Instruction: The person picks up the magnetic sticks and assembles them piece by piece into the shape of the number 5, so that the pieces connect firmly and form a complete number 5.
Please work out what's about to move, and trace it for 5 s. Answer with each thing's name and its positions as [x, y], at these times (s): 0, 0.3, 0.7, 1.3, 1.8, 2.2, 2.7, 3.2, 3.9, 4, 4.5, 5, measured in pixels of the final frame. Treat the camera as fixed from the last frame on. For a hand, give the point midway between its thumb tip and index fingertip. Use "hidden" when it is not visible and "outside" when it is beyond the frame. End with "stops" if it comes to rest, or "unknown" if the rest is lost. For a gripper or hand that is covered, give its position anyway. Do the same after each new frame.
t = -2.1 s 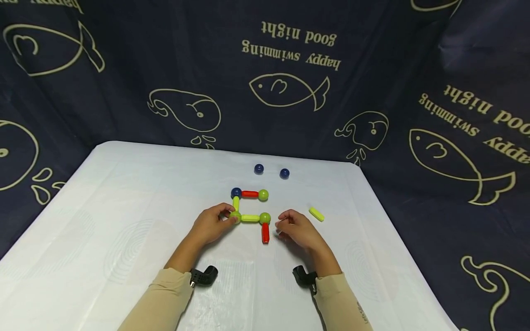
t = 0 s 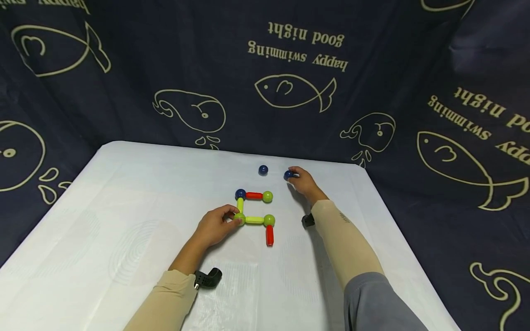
dark blue magnetic ball: [289, 175] [288, 176] [288, 179] [288, 184] [287, 196] [286, 211] [284, 230] [278, 249] [273, 251] stops
right hand: [290, 173] [289, 176] [288, 178] [288, 183] [286, 196] [286, 212] [283, 232] [278, 252] [273, 255] stops

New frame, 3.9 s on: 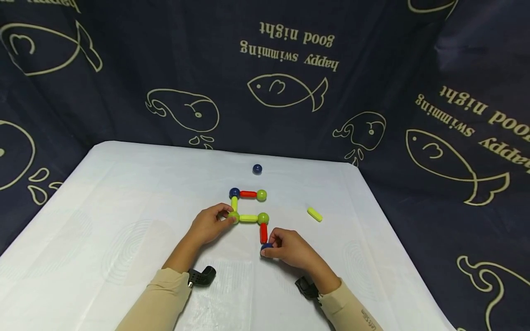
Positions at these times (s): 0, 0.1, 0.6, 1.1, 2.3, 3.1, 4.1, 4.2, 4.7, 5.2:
yellow-green magnetic stick: [315, 214] [315, 214] [315, 214] [315, 214] [315, 214] [315, 214] [312, 216] [311, 216] [281, 218] [249, 242]
right hand: [267, 252] [267, 251] [266, 249] [265, 250] [266, 250] [318, 209] [312, 218] [311, 218] [280, 221] [248, 245]

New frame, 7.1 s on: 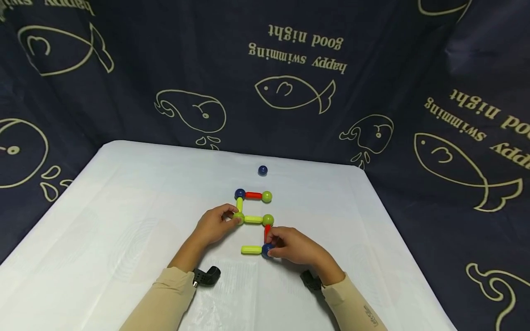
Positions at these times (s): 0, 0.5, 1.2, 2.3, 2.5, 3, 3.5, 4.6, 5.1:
left hand: [239, 218] [240, 218] [239, 217] [239, 218] [239, 218] [238, 218] [235, 208] [265, 169] [263, 173]

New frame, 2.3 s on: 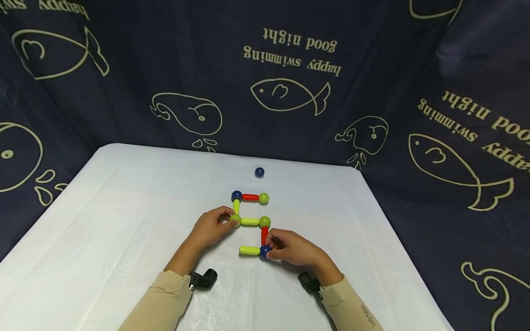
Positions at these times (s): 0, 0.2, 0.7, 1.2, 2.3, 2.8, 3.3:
left hand: [236, 220] [236, 220] [235, 220] [231, 210] [261, 171] [260, 175] [256, 177]

